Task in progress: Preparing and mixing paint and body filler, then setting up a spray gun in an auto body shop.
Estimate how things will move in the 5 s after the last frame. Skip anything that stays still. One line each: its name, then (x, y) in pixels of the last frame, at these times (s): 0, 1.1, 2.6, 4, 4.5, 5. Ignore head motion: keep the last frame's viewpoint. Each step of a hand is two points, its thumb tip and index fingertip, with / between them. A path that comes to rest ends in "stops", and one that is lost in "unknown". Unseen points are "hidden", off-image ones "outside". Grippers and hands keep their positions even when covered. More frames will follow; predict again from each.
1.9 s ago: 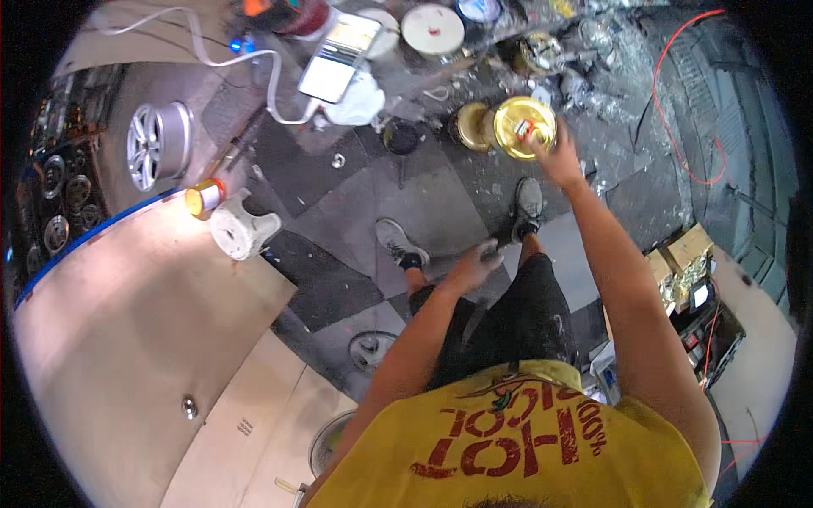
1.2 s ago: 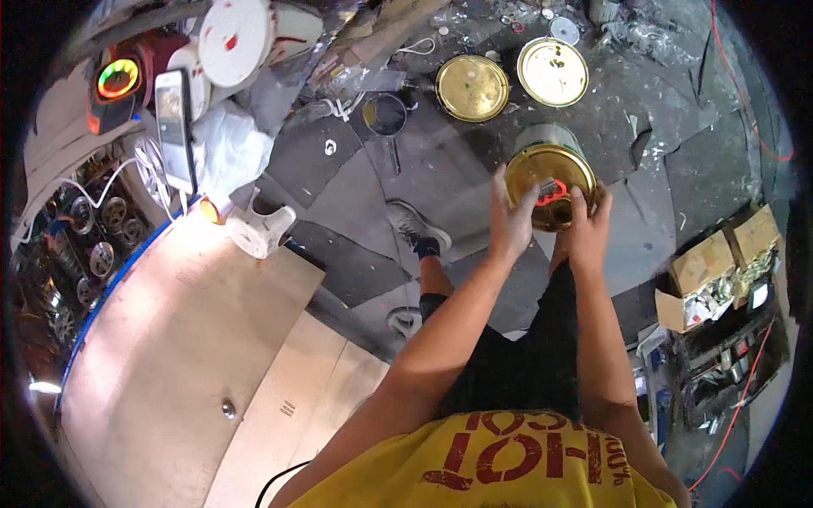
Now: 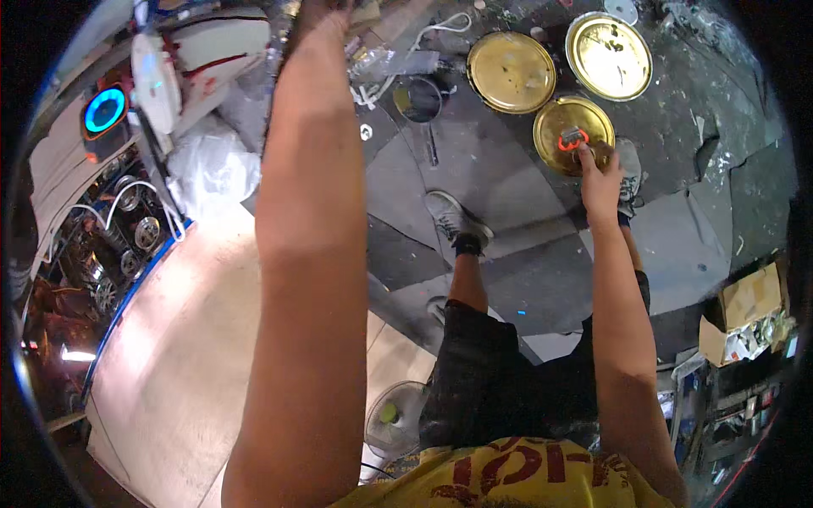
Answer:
brown plastic basket of rags: (362, 25) (391, 57) (380, 51) (376, 31) (397, 10) (397, 10)
long beige nylon stocking: hidden hidden (529, 172) (696, 312) (646, 305) (643, 342)
black and white scrap strip: hidden hidden (476, 40) (476, 40) (551, 92) (572, 105)
left hand: outside (410, 112)/(394, 105) (370, 89)/(376, 82) (335, 56)/(359, 46) (535, 102)/(513, 84) (548, 112)/(527, 93)
right hand: (583, 148)/(601, 148) (496, 97)/(498, 76) (605, 340)/(611, 339) (704, 373)/(698, 378) (619, 369)/(620, 357) (641, 363)/(636, 366)

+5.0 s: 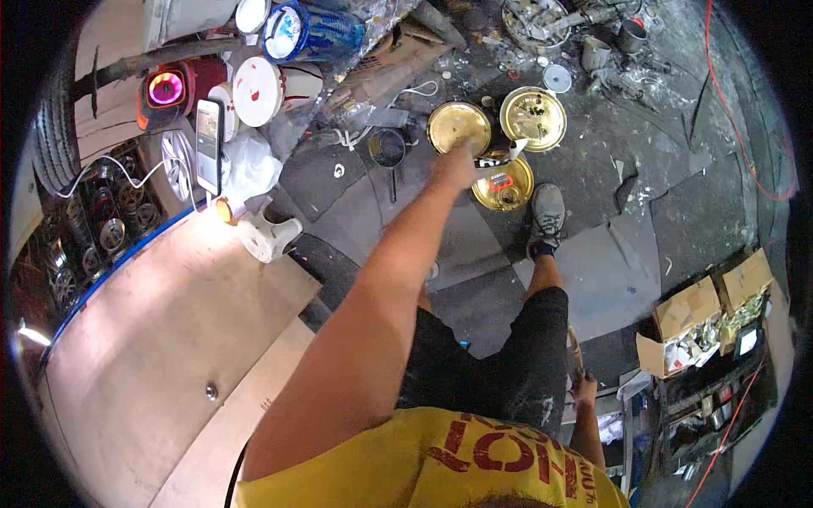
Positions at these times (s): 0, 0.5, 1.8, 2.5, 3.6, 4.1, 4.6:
long beige nylon stocking: (575, 353) (577, 326) hidden (488, 370) (466, 451) (455, 501) (472, 500)
black and white scrap strip: (500, 156) (387, 98) hidden hidden hidden hidden hidden
left hand: (483, 162)/(469, 148) (394, 112)/(402, 115) (395, 107)/(397, 92) (500, 417)/(525, 399) (399, 437)/(392, 429) (455, 502)/(463, 499) outside
right hand: (576, 371)/(572, 375) (577, 364)/(577, 370) (613, 342)/(611, 341) (475, 402)/(476, 388) (517, 459)/(523, 451) (465, 507)/(483, 507) (465, 483)/(474, 480)

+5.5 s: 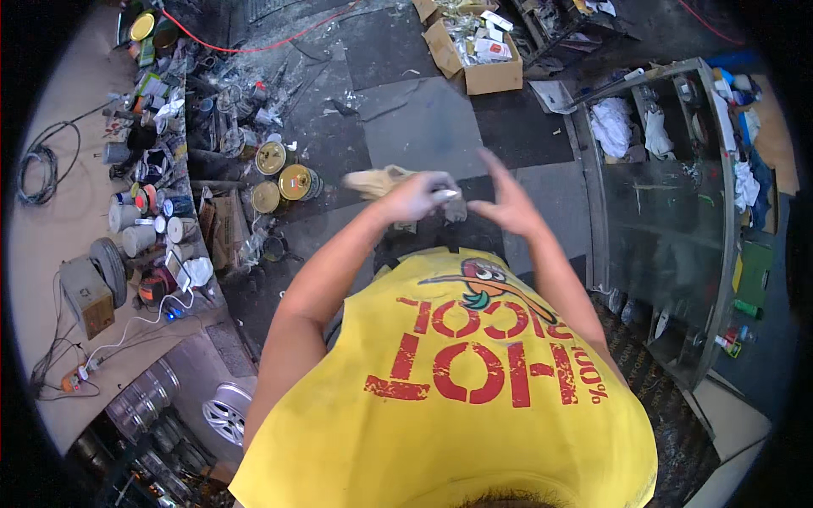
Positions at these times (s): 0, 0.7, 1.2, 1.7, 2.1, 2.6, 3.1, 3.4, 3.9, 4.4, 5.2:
long beige nylon stocking: (379, 182) (489, 105) (510, 73) (507, 92) (464, 100) (508, 79) (528, 146) (545, 85) (524, 116) (565, 106) (448, 154)
left hand: (449, 196)/(452, 197) (368, 104)/(358, 110) (436, 81)/(425, 65) (469, 92)/(467, 91) (370, 125)/(368, 125) (470, 116)/(462, 116) (432, 137)/(430, 126) (550, 128)/(557, 119) (465, 148)/(462, 147) (568, 111)/(556, 94) (398, 133)/(387, 135)
right hand: (476, 206)/(485, 156) (584, 107)/(569, 104) (573, 89)/(558, 80) (527, 77)/(519, 74) (532, 66)/(524, 76) (571, 39)/(562, 38) (583, 145)/(581, 142) (555, 81)/(533, 87) (600, 65)/(592, 64) (572, 74)/(558, 65) (590, 128)/(585, 127)

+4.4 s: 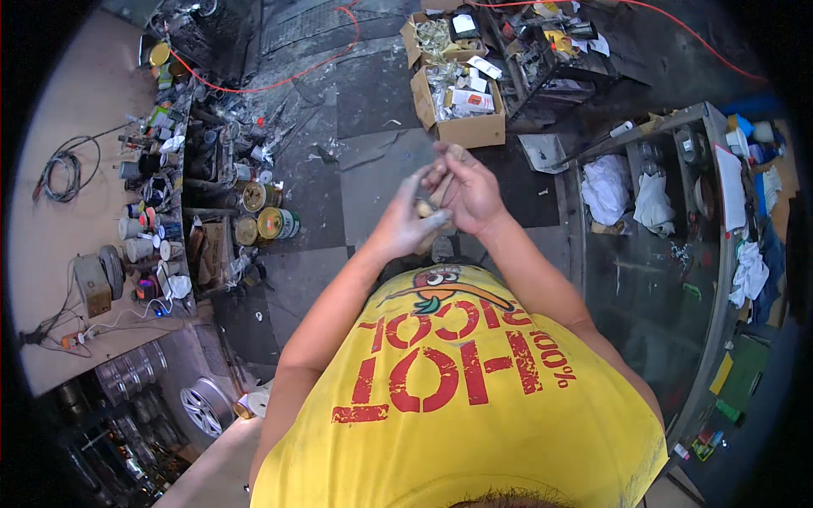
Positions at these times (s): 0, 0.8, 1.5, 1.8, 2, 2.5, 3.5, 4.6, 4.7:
long beige nylon stocking: (438, 197) (339, 238) (330, 229) (376, 229) (402, 193) (442, 102) (455, 79) (392, 91) (391, 93)
red utility knife: hidden hidden hidden hidden hidden hidden (557, 51) (429, 66) (425, 66)
left hand: (441, 204)/(435, 181) (286, 222)/(282, 221) (284, 218)/(280, 221) (382, 247)/(382, 241) (404, 207)/(403, 205) (430, 107)/(433, 111) (434, 66)/(436, 75) (385, 66)/(391, 69) (385, 68)/(390, 71)
right hand: (452, 155)/(436, 145) (523, 207)/(520, 205) (549, 212)/(552, 201) (465, 241)/(462, 253) (457, 219)/(455, 213) (467, 107)/(467, 108) (554, 60)/(556, 60) (438, 66)/(424, 63) (429, 70)/(417, 70)

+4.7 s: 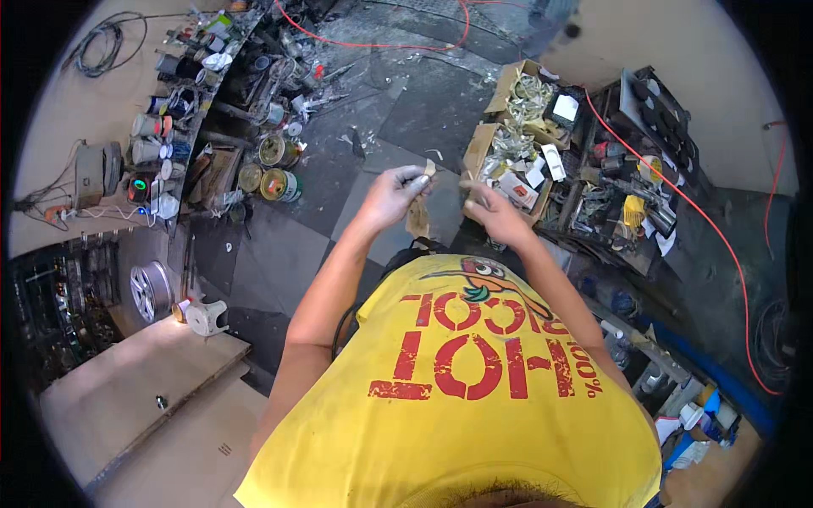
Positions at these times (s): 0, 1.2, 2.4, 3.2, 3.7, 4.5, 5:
long beige nylon stocking: (418, 211) (420, 202) (510, 190) (435, 193) (437, 174) (464, 182) (484, 210)
red utility knife: (475, 190) (449, 177) (596, 177) (518, 192) (460, 185) (532, 181) (634, 245)
left hand: (429, 179)/(436, 180) (436, 165)/(440, 173) (580, 180)/(579, 187) (479, 161)/(476, 168) (440, 162)/(439, 171) (510, 164)/(504, 174) (537, 206)/(525, 208)
right hand: (474, 201)/(466, 187) (457, 186)/(443, 181) (587, 198)/(578, 183) (523, 198)/(520, 200) (467, 197)/(462, 198) (544, 199)/(535, 202) (627, 236)/(636, 237)

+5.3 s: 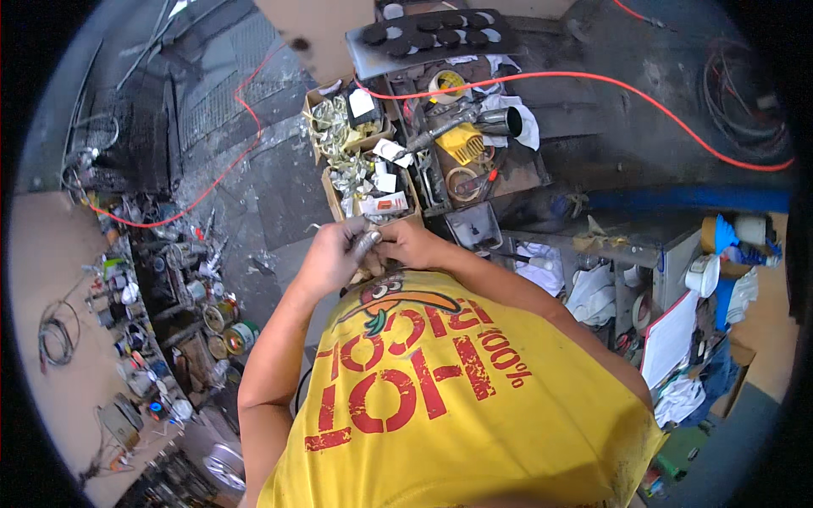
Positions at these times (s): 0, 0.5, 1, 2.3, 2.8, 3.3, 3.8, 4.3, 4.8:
long beige nylon stocking: (370, 262) (476, 159) (441, 179) (360, 217) (361, 215) (453, 193) (416, 187) (436, 193) (436, 193)
small piece of beige stocking: hidden (546, 221) hidden (381, 381) (401, 411) (304, 366) (247, 312) (237, 343) (237, 331)
left hand: (374, 235)/(374, 235) (516, 157)/(525, 151) (404, 216)/(408, 206) (386, 377)/(386, 377) (400, 407)/(404, 409) (305, 360)/(311, 361) (247, 314)/(255, 307) (243, 344)/(254, 338) (239, 333)/(243, 327)
right hand: (381, 246)/(372, 238) (537, 226)/(523, 229) (402, 221)/(394, 227) (398, 244)/(401, 229) (367, 225)/(372, 214) (549, 137)/(536, 145) (431, 202)/(437, 190) (243, 352)/(230, 348) (253, 329)/(254, 323)

